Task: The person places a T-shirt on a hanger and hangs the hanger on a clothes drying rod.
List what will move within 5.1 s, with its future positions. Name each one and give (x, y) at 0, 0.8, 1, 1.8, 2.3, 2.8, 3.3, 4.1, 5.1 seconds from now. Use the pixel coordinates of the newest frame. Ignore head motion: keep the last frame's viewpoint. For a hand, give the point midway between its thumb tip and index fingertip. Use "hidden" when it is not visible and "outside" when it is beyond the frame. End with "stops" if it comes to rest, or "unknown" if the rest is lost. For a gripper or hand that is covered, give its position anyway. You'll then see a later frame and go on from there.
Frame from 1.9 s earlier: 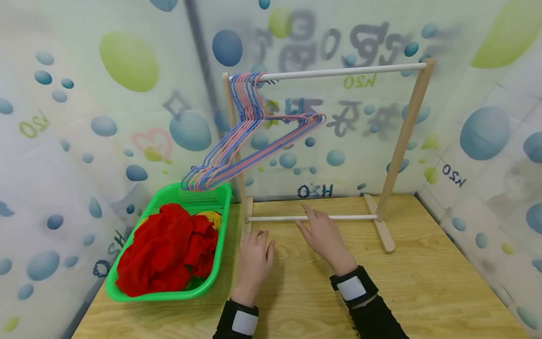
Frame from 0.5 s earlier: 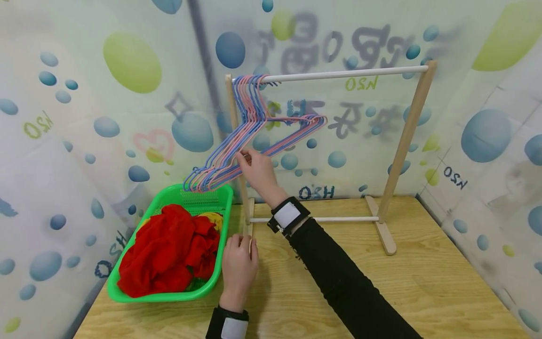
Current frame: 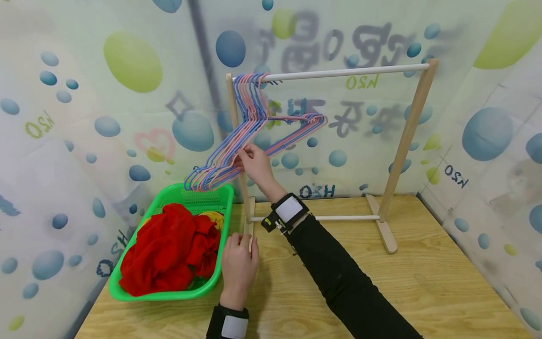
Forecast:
pink wire hanger: (264, 139) (287, 143) (291, 139) (309, 162) (322, 191) (339, 218) (339, 230) (337, 235) (334, 243)
left hand: (260, 239) (259, 239) (258, 238) (258, 238) (259, 238) (255, 236) (244, 240) (216, 244) (177, 235)
right hand: (244, 151) (267, 143) (271, 139) (300, 177) (320, 205) (343, 226) (357, 238) (368, 252) (374, 264)

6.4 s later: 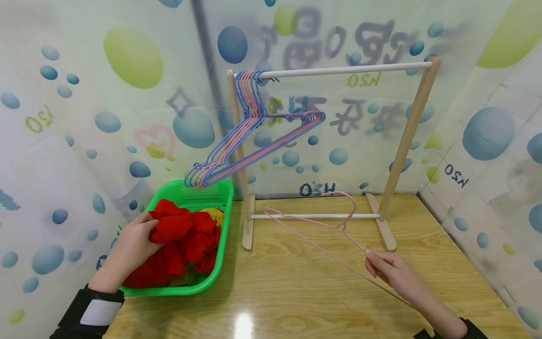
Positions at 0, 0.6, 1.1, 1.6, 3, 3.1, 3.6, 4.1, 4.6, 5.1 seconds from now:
pink wire hanger: (338, 240) (345, 237) (353, 233) (372, 228) (377, 225) (377, 225) (375, 227) (378, 229) (376, 236) (372, 240)
red T-shirt: (174, 243) (176, 244) (223, 237) (264, 226) (280, 250) (280, 251) (279, 256) (278, 254) stops
left hand: (168, 238) (182, 225) (241, 198) (283, 185) (284, 208) (283, 210) (269, 221) (264, 212) (256, 203) (257, 207)
right hand: (376, 263) (382, 261) (391, 257) (407, 252) (415, 251) (415, 252) (413, 255) (417, 255) (418, 260) (413, 264)

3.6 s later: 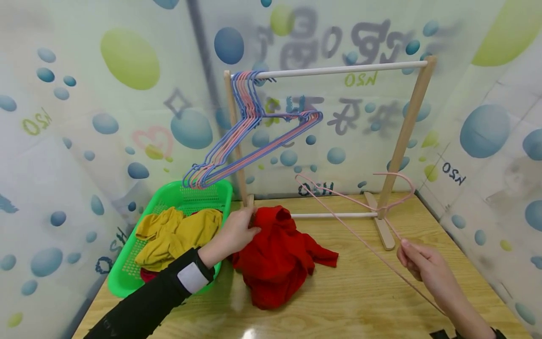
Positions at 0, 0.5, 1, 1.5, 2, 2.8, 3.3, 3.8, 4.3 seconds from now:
pink wire hanger: (373, 226) (376, 228) (373, 234) (370, 239) (366, 242) (370, 244) (375, 241) (383, 237) (384, 242)
red T-shirt: (276, 255) (275, 253) (275, 250) (275, 250) (277, 253) (277, 255) (275, 253) (269, 239) (271, 250)
left hand: (267, 221) (262, 212) (254, 203) (255, 207) (267, 221) (255, 226) (260, 217) (251, 191) (257, 206)
right hand: (410, 253) (414, 253) (415, 258) (411, 262) (408, 266) (415, 265) (417, 263) (424, 260) (427, 263)

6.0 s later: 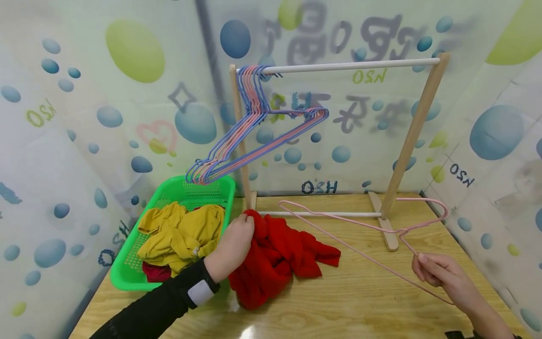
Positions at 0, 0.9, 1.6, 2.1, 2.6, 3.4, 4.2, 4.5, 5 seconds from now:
pink wire hanger: (384, 244) (385, 246) (378, 246) (379, 248) (373, 248) (365, 244) (360, 241) (358, 242) (353, 241)
left hand: (256, 224) (261, 202) (268, 205) (275, 211) (280, 217) (287, 224) (290, 228) stops
right hand: (427, 267) (429, 268) (425, 267) (423, 268) (418, 265) (408, 259) (402, 256) (400, 256) (395, 254)

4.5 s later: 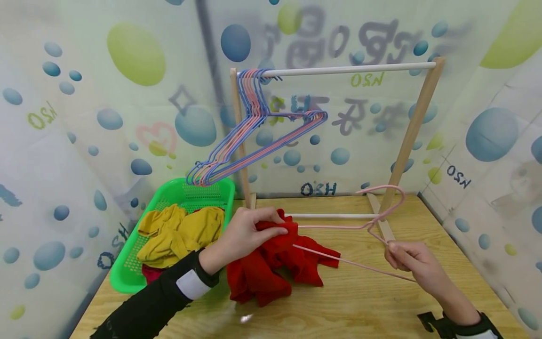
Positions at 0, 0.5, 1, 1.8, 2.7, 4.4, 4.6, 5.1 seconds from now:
pink wire hanger: (357, 242) (353, 241) (344, 240) (329, 238) (316, 238) (292, 225) (291, 227) (280, 218)
left hand: (292, 230) (293, 231) (294, 231) (298, 232) (301, 231) (276, 220) (274, 222) (265, 214)
right hand: (399, 255) (394, 254) (385, 251) (371, 249) (358, 247) (312, 212) (299, 222) (308, 233)

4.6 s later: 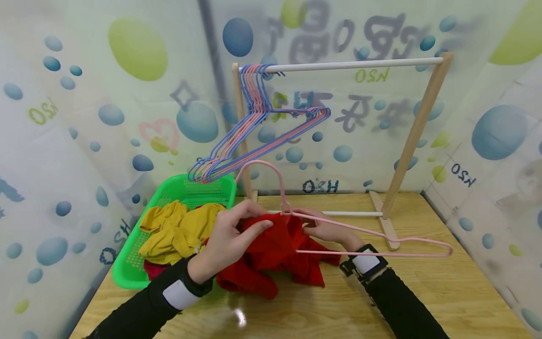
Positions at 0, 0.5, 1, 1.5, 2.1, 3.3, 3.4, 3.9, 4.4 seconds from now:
pink wire hanger: (293, 226) (282, 216) (264, 193) (257, 194) (254, 201) (267, 220) (268, 220) (279, 220) (283, 218)
red T-shirt: (271, 253) (270, 251) (278, 240) (284, 240) (294, 241) (295, 256) stops
left hand: (276, 221) (267, 213) (253, 195) (245, 195) (245, 204) (261, 226) (263, 226) (272, 222) (276, 220)
right hand: (300, 220) (309, 231) unknown

